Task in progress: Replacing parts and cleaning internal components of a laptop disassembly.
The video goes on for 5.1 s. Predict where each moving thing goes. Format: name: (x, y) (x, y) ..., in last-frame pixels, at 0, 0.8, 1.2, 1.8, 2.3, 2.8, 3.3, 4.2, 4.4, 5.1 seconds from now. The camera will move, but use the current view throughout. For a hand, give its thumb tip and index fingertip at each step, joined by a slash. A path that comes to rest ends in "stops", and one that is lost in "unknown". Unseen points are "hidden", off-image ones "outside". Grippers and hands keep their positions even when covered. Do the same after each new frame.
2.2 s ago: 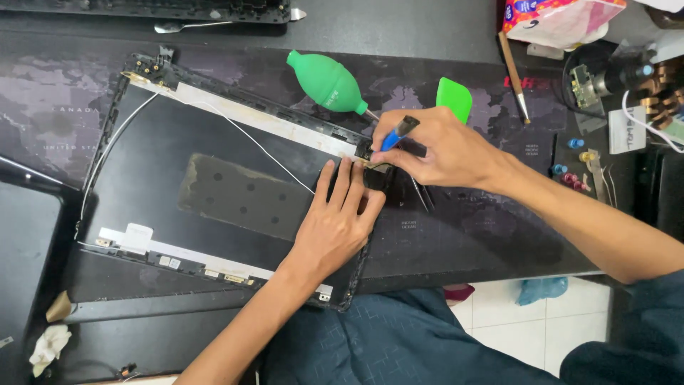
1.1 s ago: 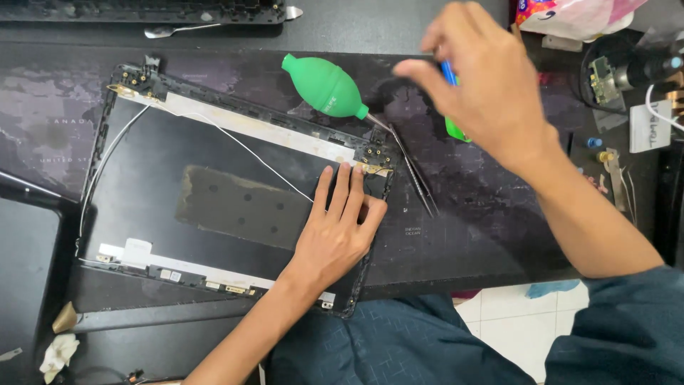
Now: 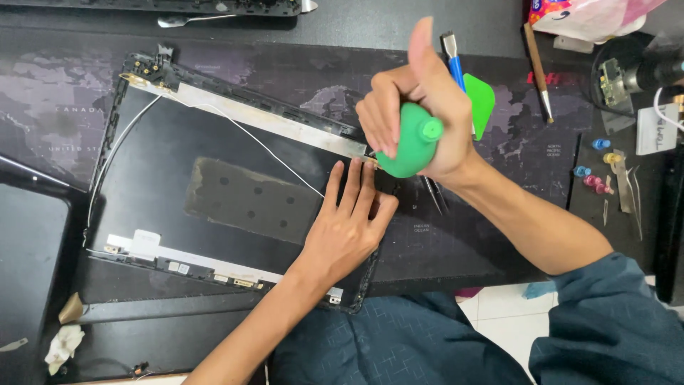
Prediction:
black laptop screen back cover: (240, 186) (242, 189) (247, 194) (250, 187) (261, 187) (298, 161) (222, 128) (311, 142) (314, 152) (252, 145)
green rubber air blower: (408, 141) (477, 24) (435, 79) (455, 57) stops
small wooden-handled brush: (538, 71) (538, 71) (538, 71) (538, 71) hidden hidden hidden hidden hidden outside
black tweezers: (436, 195) (436, 195) (436, 195) (436, 195) (436, 195) (440, 167) (443, 147) (447, 161) stops
left hand: (375, 208)/(375, 195) (376, 213)/(376, 199) (392, 208)/(376, 195) (350, 166)/(364, 102) (358, 154)/(361, 108) (430, 122)/(459, 71) (416, 88)/outside (450, 149)/(454, 52) (454, 151)/(440, 61) (453, 116)/(409, 57)
right hand: (441, 27)/(409, 135) outside (417, 100)/(441, 31) (435, 119)/(445, 80) (445, 168)/(456, 133) (449, 168)/(458, 148) (439, 161)/(443, 138) (565, 50)/(567, 34) (548, 67)/(551, 47) outside

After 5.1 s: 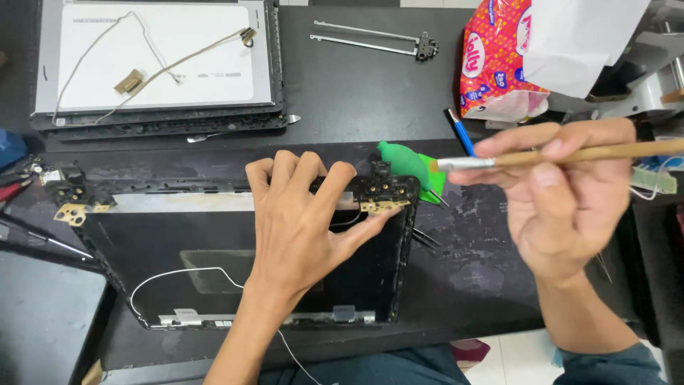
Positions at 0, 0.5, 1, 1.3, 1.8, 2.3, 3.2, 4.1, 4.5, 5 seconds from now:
black laptop screen back cover: (244, 252) (233, 248) (229, 251) (230, 251) (225, 253) (217, 259) (219, 257) stops
small wooden-handled brush: (556, 156) (474, 201) (469, 210) (471, 218) (451, 228) (437, 214) (490, 176) (433, 181) (415, 186) (489, 162)
left hand: (390, 216)/(349, 182) (382, 204)/(339, 177) (381, 206)/(342, 181) (379, 209)/(341, 180) (382, 205)/(343, 178) (381, 202)/(339, 178) (373, 205)/(340, 177) (369, 209)/(345, 186) (366, 207)/(344, 186) (372, 210)/(350, 184)
right hand: (538, 155)/(555, 137) (432, 190)/(445, 175) (426, 194)/(438, 186) (427, 199)/(435, 194) (414, 204)/(424, 206) (398, 204)/(418, 194) (440, 179)/(461, 162) (395, 201)/(401, 184) (393, 203)/(395, 194) (427, 198)/(442, 171)

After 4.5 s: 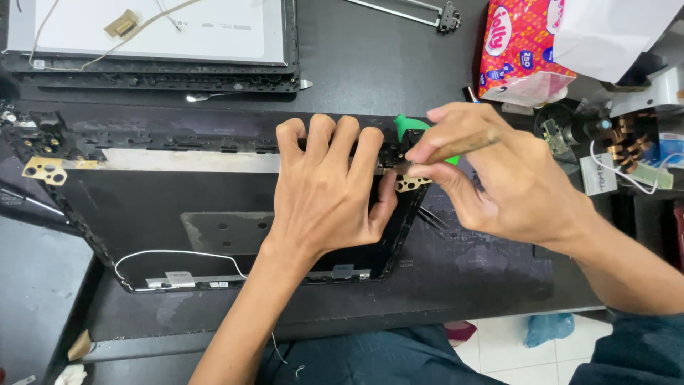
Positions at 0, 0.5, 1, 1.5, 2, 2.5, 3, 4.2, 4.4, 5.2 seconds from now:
blue-handled metal pry tool: (471, 95) (471, 95) (471, 95) (471, 95) (471, 95) (471, 95) (471, 95) (471, 95) (492, 127) (601, 210)
small wooden-handled brush: (449, 152) (538, 127) (448, 129) (483, 140) (478, 165) (517, 188) (473, 213) (450, 198) stops
left hand: (389, 174)/(370, 149) (395, 177)/(377, 147) (397, 176)/(380, 142) (397, 178)/(380, 143) (396, 176)/(378, 144) (399, 173)/(378, 143) (394, 171)/(373, 142) (407, 162)/(365, 140) (406, 165)/(367, 138) (400, 166)/(389, 124)
right hand: (423, 169)/(428, 158) (465, 164)/(484, 136) (416, 169)/(429, 147) (436, 170)/(444, 155) (433, 172)/(444, 161) (464, 176)/(464, 174) (451, 196)/(438, 186) (481, 139)/(495, 121) (489, 146)/(496, 118) (454, 176)/(475, 153)

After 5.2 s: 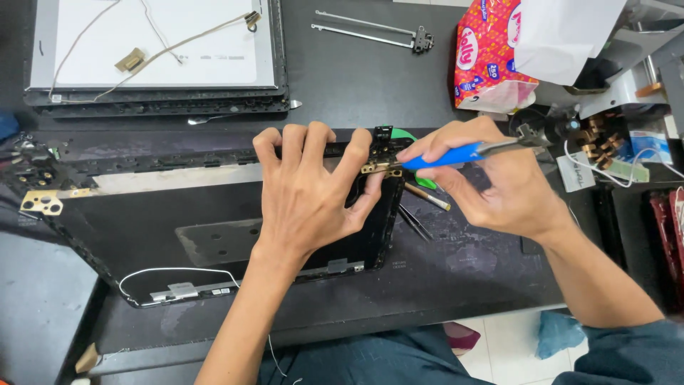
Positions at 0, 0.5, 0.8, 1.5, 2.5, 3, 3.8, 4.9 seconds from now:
black laptop screen back cover: (219, 225) (221, 222) (218, 226) (219, 229) (223, 228) (225, 230) (224, 237) (237, 232)
blue-handled metal pry tool: (454, 156) (409, 165) (381, 162) (375, 166) (435, 157) (443, 185) (442, 184) (475, 109)
left hand: (376, 169)/(360, 132) (374, 167)/(361, 145) (373, 163)/(345, 135) (370, 167)/(343, 142) (370, 163)/(340, 150) (370, 164)/(337, 151) (359, 161)/(327, 151) (359, 170)/(336, 137)
right hand: (426, 174)/(438, 150) (418, 173)/(402, 152) (399, 177)/(391, 150) (394, 171)/(381, 155) (414, 170)/(412, 158) (412, 174)/(426, 159) (408, 169)/(419, 160) (441, 124)/(464, 105)

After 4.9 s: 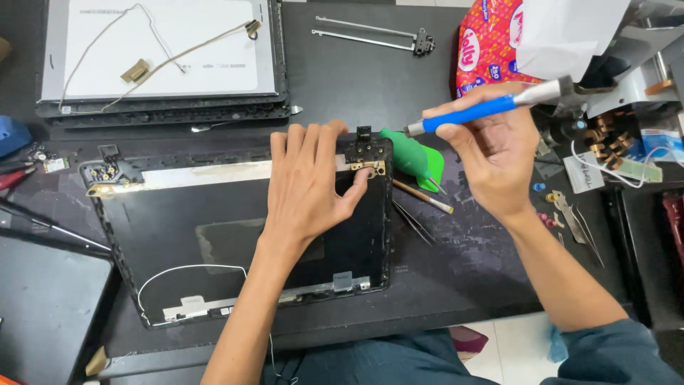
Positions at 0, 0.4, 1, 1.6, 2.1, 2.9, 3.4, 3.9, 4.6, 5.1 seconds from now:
black laptop screen back cover: (244, 230) (248, 233) (260, 254) (258, 253) (261, 255) stops
green rubber air blower: (407, 153) (407, 153) (407, 153) (407, 153) (407, 153) (409, 154) (393, 164) (389, 162) (382, 150) (376, 153)
blue-handled metal pry tool: (481, 110) (415, 135) (359, 158) (351, 170) (355, 154) (432, 148) stops
left hand: (365, 170)/(342, 137) (358, 177)/(342, 145) (356, 195)/(341, 172) stops
right hand: (447, 125)/(470, 107) (406, 161)/(401, 149) (372, 180)/(369, 172) (373, 190)/(367, 186) (367, 181)/(369, 176) (399, 171)/(410, 139) (455, 107)/(403, 158) (445, 100)/(404, 152) (430, 90)/(403, 150) (427, 88)/(398, 150)

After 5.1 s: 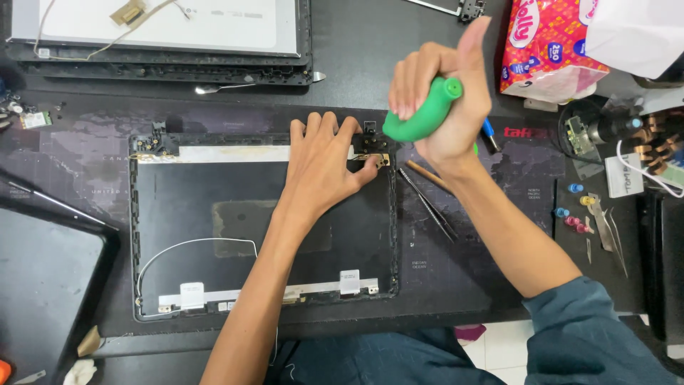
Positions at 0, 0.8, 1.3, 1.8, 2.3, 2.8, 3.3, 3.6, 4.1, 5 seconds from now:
black laptop screen back cover: (265, 222) (260, 218) (264, 220) (252, 214) (240, 210) (228, 218) (223, 216) stops
green rubber air blower: (425, 113) (462, 74) (453, 111) (445, 116) stops
small wooden-handled brush: (430, 176) (430, 176) (430, 176) (441, 172) (515, 155) (464, 172) (457, 167) (452, 156) (454, 150) (474, 97)
left hand: (375, 162)/(354, 132) (370, 153)/(342, 124) (370, 155)/(343, 124) (377, 150)/(353, 111) (385, 142)/(359, 101) (383, 136)/(355, 101) (380, 125)/(350, 96) (374, 123)/(345, 94) (374, 130)/(346, 91) (377, 128)/(349, 93)
right hand: (490, 33)/(435, 112) (445, 60)/(433, 29) (416, 137)/(426, 74) (453, 195)/(451, 176) (474, 156)/(499, 141) (430, 163)/(435, 158) (426, 166)/(433, 162) (424, 154)/(430, 150) (418, 144)/(423, 139) (432, 97)/(440, 84)

